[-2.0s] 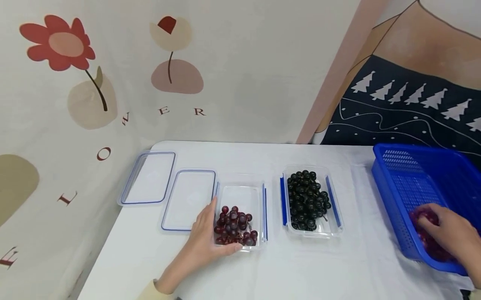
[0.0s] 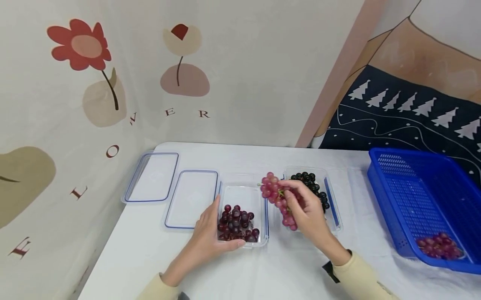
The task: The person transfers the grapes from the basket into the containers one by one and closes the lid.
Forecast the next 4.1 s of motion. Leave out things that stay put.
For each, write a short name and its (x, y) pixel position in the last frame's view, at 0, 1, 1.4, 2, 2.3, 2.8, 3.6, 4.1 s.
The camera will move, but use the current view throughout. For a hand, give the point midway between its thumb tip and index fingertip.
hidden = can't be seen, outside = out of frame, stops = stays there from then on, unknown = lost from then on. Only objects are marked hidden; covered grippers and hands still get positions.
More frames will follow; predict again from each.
bunch of pink-red grapes: (277, 197) (241, 203) (237, 202) (239, 201) (241, 201) (247, 205) stops
right hand: (277, 189) (234, 197) (237, 200) (242, 200) (246, 201) (276, 192) (371, 178) (423, 191)

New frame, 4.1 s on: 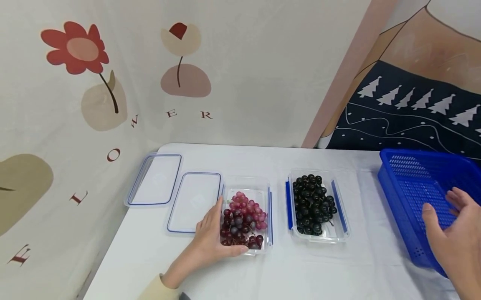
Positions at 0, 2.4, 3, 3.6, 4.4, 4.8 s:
bunch of pink-red grapes: hidden hidden (439, 210) (367, 190) (284, 187) (259, 187)

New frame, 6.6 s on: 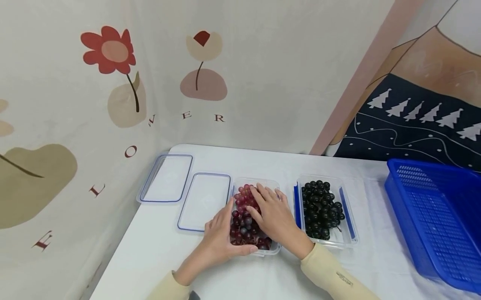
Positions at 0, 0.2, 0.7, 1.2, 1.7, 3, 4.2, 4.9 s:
clear lid with blue rim: (205, 202) (205, 202) (205, 202) (205, 202) (205, 202) (195, 215) (217, 206) (241, 207)
left hand: (237, 221) (237, 221) (234, 225) (202, 215) (178, 213) (167, 207) (186, 197) (210, 197)
right hand: (243, 198) (243, 199) (249, 219) (255, 223) (259, 224) (260, 222) (265, 212) (268, 206)

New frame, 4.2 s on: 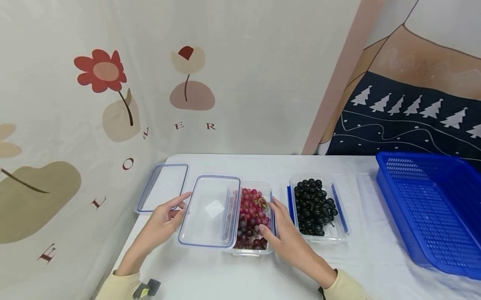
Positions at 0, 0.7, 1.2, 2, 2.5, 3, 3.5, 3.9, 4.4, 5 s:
clear lid with blue rim: (212, 211) (235, 210) (244, 211) (250, 185) (247, 206) (247, 212) stops
left hand: (181, 204) (205, 202) (214, 203) (214, 193) (213, 197) (220, 207) (221, 212) stops
right hand: (259, 213) (260, 206) (261, 207) (274, 198) (271, 204) (261, 213) (262, 219) (266, 216) (264, 216) (261, 215)

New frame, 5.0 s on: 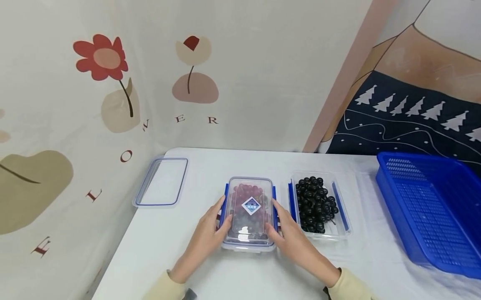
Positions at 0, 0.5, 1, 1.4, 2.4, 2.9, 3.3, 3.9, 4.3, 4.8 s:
clear lid with blue rim: (162, 182) (162, 182) (162, 182) (162, 182) (163, 181) (165, 184) (171, 189) (188, 179) (204, 180) (220, 185)
left hand: (220, 207) (199, 195) (165, 181) (147, 176) (136, 180) (138, 182) (145, 186) (158, 177) (173, 176) (187, 180)

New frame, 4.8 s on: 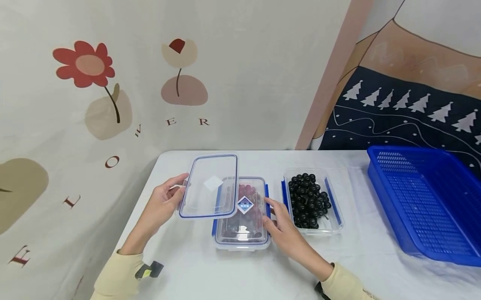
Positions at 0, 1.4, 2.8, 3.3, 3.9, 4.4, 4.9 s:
clear lid with blue rim: (210, 186) (244, 197) (286, 196) (298, 194) (309, 193) (314, 188) (330, 166)
left hand: (178, 183) (212, 190) (252, 188) (264, 187) (275, 186) (280, 185) (287, 174)
right hand: (257, 207) (265, 191) (302, 190) (314, 188) (325, 186) (334, 181) (347, 175)

